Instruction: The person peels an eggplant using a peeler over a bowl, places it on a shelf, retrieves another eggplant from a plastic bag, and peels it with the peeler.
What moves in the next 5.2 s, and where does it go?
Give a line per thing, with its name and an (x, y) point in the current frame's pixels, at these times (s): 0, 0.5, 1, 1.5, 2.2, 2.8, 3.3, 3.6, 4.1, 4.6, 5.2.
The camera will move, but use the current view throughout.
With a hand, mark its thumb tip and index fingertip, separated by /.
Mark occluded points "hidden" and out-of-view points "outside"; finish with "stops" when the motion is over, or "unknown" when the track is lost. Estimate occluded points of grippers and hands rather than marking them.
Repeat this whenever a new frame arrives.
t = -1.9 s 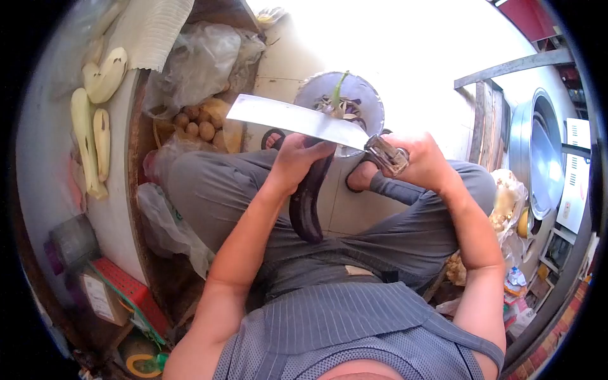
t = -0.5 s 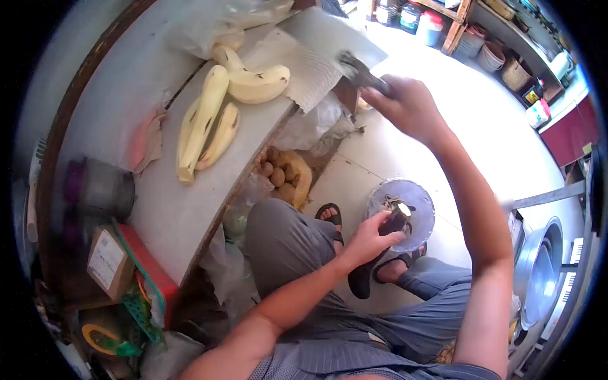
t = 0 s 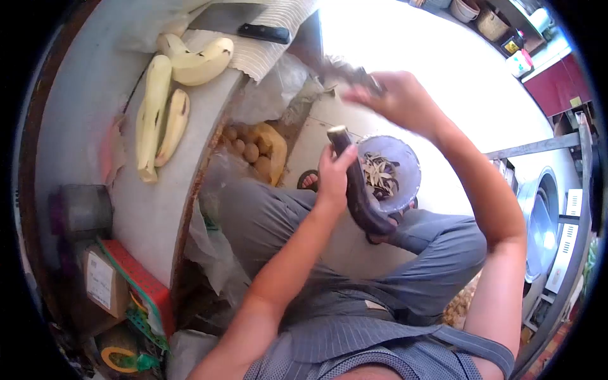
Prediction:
long eggplant: (356, 188) (445, 124) (444, 102) (444, 100) (469, 149) (421, 178) (401, 181) (416, 185) (415, 197) (412, 192) (412, 180)
metal Y-shaped peeler: (356, 76) (469, 118) (465, 95) (466, 94) (493, 146) (429, 200) (408, 216) (417, 220) (415, 222) (414, 217) (407, 197)
green eggplant stem: (328, 92) (328, 92) (328, 92) (329, 89) (393, 151) hidden hidden hidden hidden hidden hidden
left hand: (353, 147)/(350, 145) (383, 80)/(384, 86) (331, 97)/(330, 94) (334, 91)/(328, 90) (400, 160)/(394, 151) (410, 137)/(404, 117) (378, 129)/(381, 129) (391, 150)/(397, 145) (395, 168)/(392, 166) (394, 163)/(388, 167) (415, 169)/(418, 166)
right hand: (346, 99)/(358, 92) (454, 132)/(447, 123) (454, 96)/(446, 108) (455, 93)/(446, 107) (485, 160)/(466, 145) (426, 218)/(431, 173) (412, 228)/(413, 185) (426, 226)/(432, 187) (431, 219)/(434, 195) (433, 217)/(438, 201) (406, 217)/(409, 192)

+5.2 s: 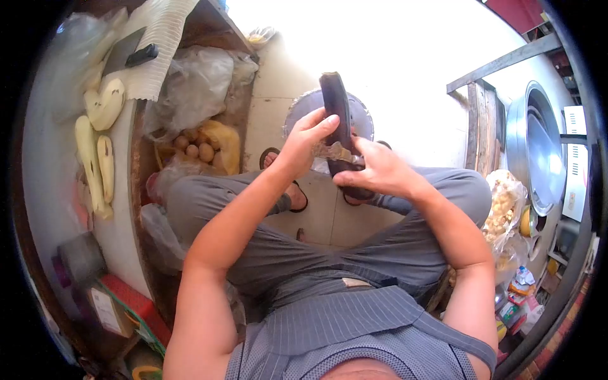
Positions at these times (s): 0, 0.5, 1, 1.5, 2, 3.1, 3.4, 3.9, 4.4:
long eggplant: (338, 131) (290, 166) (276, 174) (286, 168) (279, 166) (283, 161) (283, 163) (287, 165) (296, 162)
metal Y-shaped peeler: (337, 153) (314, 145) (326, 99) (302, 158) (337, 95) (342, 96) (329, 109) (329, 104) (318, 113)
left hand: (334, 118)/(344, 113) (284, 136)/(308, 133) (269, 139)/(292, 125) (277, 132)/(300, 133) (271, 134)/(300, 137) (272, 132)/(302, 142) (276, 133)/(301, 146) (273, 139)/(301, 149) (283, 140)/(306, 149)
right hand: (338, 178)/(344, 146) (315, 122)/(336, 126) (326, 80)/(324, 74) (302, 125)/(310, 125) (347, 82)/(336, 75) (353, 87)/(351, 80) (333, 93)/(337, 92) (338, 90)/(332, 82) (324, 98)/(327, 98)

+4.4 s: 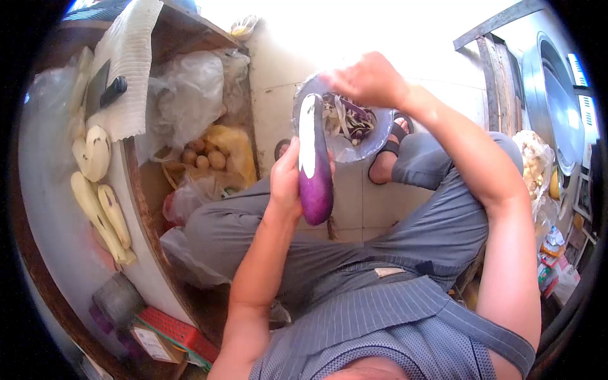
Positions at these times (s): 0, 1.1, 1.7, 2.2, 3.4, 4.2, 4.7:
metal Y-shaped peeler: (328, 103) (316, 65) (326, 87) (337, 107) (341, 92) (343, 82) (313, 184)
left hand: (294, 140)/(322, 145) (303, 148)/(313, 128) (303, 152)/(310, 133) (321, 166)/(316, 133) (292, 141)/(324, 160) (290, 138)/(317, 141) (290, 135)/(319, 143)
right hand: (331, 84)/(334, 82) (322, 100)/(333, 95) (336, 81)/(340, 80) (346, 78)/(340, 75) (349, 77)/(359, 76) (353, 71)/(358, 71) (309, 147)/(332, 141)

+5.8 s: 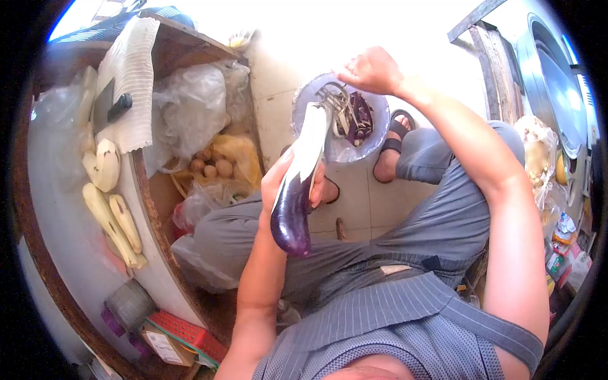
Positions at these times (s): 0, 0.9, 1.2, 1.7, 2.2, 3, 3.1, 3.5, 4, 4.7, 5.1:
long eggplant: (298, 180) (295, 185) (296, 187) (307, 188) (293, 182) (276, 166) (272, 160) (263, 134) (266, 142) (307, 205) (302, 194)
metal Y-shaped peeler: (333, 94) (328, 105) (335, 95) (329, 109) (321, 93) (328, 88) (311, 92) (310, 87) (293, 88) (301, 176) (342, 76)
left hand: (291, 152)/(315, 156) (281, 160)/(316, 146) (286, 164)/(315, 139) (308, 169)/(311, 140) (275, 149)/(315, 155) (255, 144)/(269, 137) (248, 142)/(258, 132) (247, 141)/(243, 126) (292, 151)/(269, 129) (278, 147)/(304, 139) (278, 151)/(298, 128)
right hand: (338, 73)/(348, 72) (328, 81)/(341, 77) (334, 76)/(352, 74) (330, 85)/(348, 85) (329, 76)/(339, 73) (332, 90)/(361, 86) (316, 103)/(335, 97) (314, 146)/(310, 131) (306, 128)/(327, 149) (296, 144)/(319, 131) (346, 57)/(344, 53)

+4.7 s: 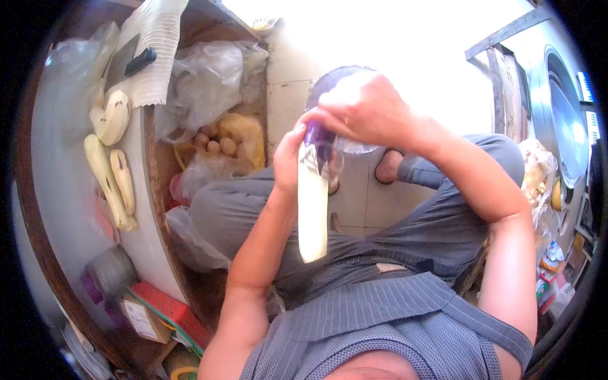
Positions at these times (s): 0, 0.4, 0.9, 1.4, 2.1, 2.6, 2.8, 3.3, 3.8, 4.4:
long eggplant: (313, 185) (311, 173) (322, 174) (318, 163) (318, 159) (321, 159) (310, 147) (324, 149) (298, 169) (303, 172)
metal Y-shaped peeler: (316, 152) (364, 70) (341, 121) (336, 107) (335, 97) (341, 88) (346, 84) (329, 54) (328, 96) (334, 102)
left hand: (294, 125)/(321, 121) (294, 127)/(316, 109) (299, 124)/(316, 112) (293, 120)/(315, 110) (285, 114)/(308, 101) (290, 122)/(313, 105) (271, 119)/(299, 98) (313, 119)/(309, 96) (286, 117)/(313, 119) (297, 122)/(325, 125)
right hand: (317, 119)/(339, 112) (371, 52)/(370, 49) (331, 86)/(345, 88) (336, 78)/(341, 75) (341, 74)/(345, 67) (344, 62)/(349, 64) (363, 70)/(356, 65) (331, 96)/(337, 89) (341, 87)/(351, 88) (347, 76)/(359, 78)

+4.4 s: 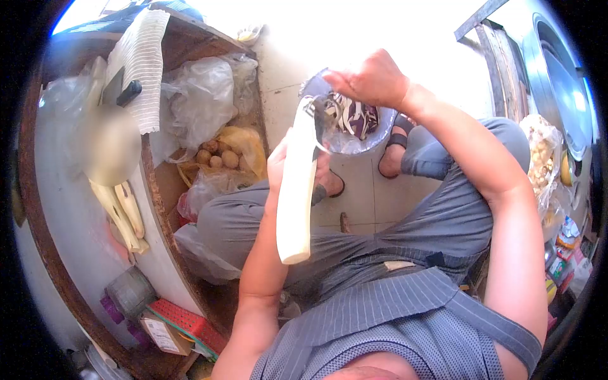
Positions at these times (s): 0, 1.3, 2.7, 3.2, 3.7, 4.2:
long eggplant: (297, 180) (302, 199) (303, 192) (300, 194) (309, 183) (309, 185)
metal Y-shaped peeler: (318, 106) (341, 102) (325, 151) (336, 111) (337, 97) (343, 100)
left hand: (285, 132)/(313, 131) (315, 154)/(333, 137) (300, 134)/(322, 129) (309, 139)/(335, 147) (296, 130)/(328, 139) (305, 137)/(342, 136)
right hand: (327, 79)/(341, 78) (342, 79)/(353, 80) (318, 117)/(336, 112) (334, 87)/(348, 88) (338, 76)/(346, 71) (342, 74)/(356, 78)

